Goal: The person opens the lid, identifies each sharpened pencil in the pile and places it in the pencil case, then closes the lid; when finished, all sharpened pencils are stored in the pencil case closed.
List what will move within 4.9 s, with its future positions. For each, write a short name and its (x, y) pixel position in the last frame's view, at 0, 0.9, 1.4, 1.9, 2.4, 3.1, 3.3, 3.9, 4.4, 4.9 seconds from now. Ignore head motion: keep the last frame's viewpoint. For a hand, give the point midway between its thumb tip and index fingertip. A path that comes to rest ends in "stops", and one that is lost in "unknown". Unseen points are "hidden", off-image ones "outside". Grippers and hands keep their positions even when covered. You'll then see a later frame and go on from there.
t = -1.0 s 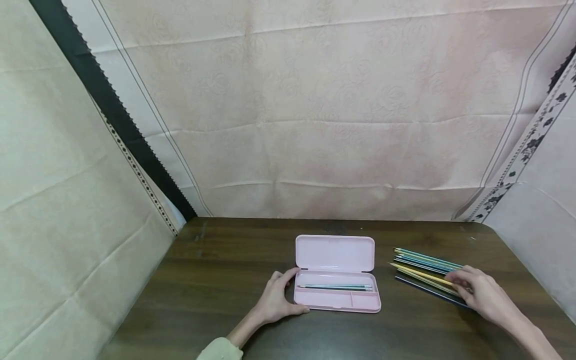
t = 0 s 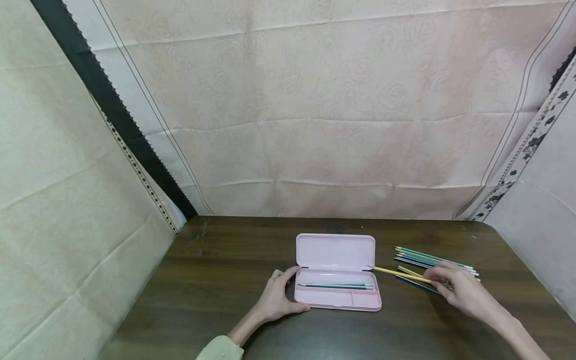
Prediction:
yellow pencil: (404, 275) (378, 277) (356, 278) (345, 279) (339, 280) stops
right hand: (426, 282) (392, 281) (374, 282) (365, 281) (357, 282) (352, 285) (355, 282) (425, 270) (453, 272) (462, 272)

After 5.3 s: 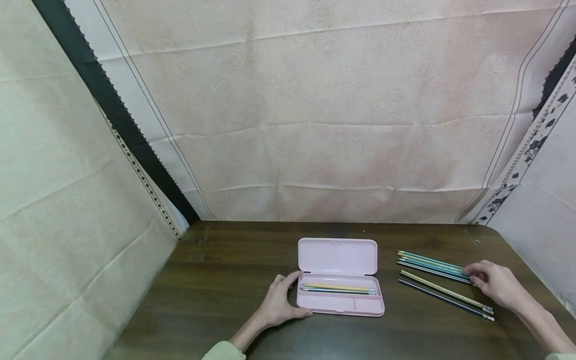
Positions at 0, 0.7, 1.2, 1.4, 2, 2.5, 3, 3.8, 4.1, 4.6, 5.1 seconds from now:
light blue pencil: (438, 268) (438, 269) (438, 268) (438, 268) (438, 268) (433, 268) (418, 269) (383, 276) (368, 280) (353, 284) (342, 286)
right hand: (467, 277) (462, 276) (460, 277) (458, 276) (460, 277) (455, 278) (439, 277) (405, 283) (392, 286) (377, 287) (370, 289)

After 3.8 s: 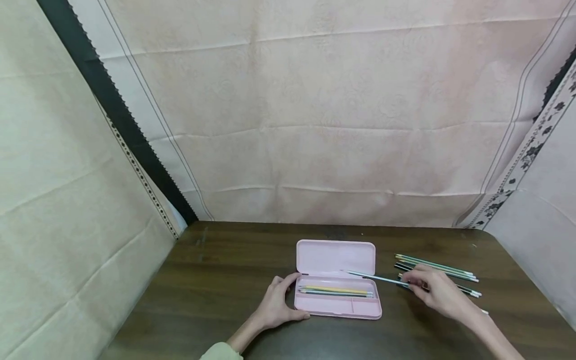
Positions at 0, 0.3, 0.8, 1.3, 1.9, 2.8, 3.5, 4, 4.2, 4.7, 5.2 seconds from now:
light blue pencil: (381, 279) (366, 283) (351, 286) (340, 288) stops
right hand: (402, 286) (390, 288) (375, 290) (368, 291) (362, 292) (411, 277) (448, 278) (460, 279) stops

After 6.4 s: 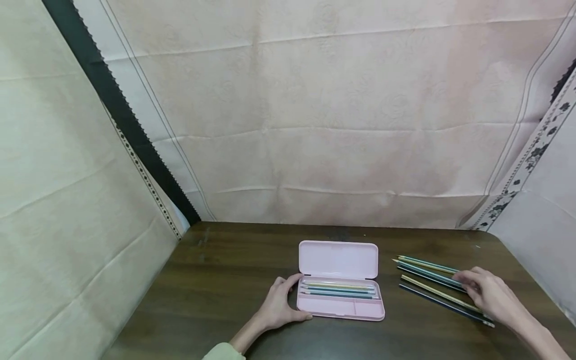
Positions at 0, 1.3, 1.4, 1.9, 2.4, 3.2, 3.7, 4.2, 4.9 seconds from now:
teal pencil: (433, 273) (392, 282) (387, 282) (366, 285) (350, 286) (340, 288) stops
right hand: (456, 283) (413, 287) (409, 287) (391, 290) (375, 289) (363, 291) (380, 283) (433, 269) (458, 265)

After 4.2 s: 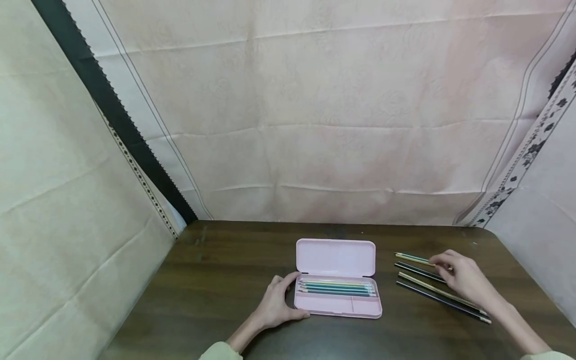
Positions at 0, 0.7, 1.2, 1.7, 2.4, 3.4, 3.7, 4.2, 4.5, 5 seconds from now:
teal pencil: (432, 262) (432, 262) (432, 262) (434, 262) (434, 263) (434, 262) (433, 261) (431, 262) (426, 265) (414, 273)
right hand: (430, 266) (455, 262) (453, 263) (451, 264) (448, 265) (450, 266) (448, 267) (447, 267) (440, 270) (430, 279)

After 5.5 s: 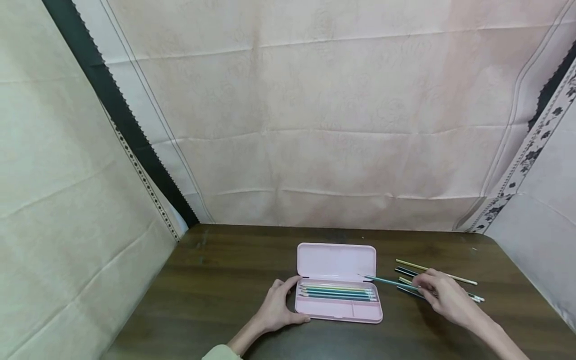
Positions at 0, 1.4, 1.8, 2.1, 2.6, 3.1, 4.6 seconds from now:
teal pencil: (396, 283) (341, 289) (337, 290) stops
right hand: (413, 288) (365, 291) (358, 292) (355, 291) (352, 293) (361, 272) (371, 262)

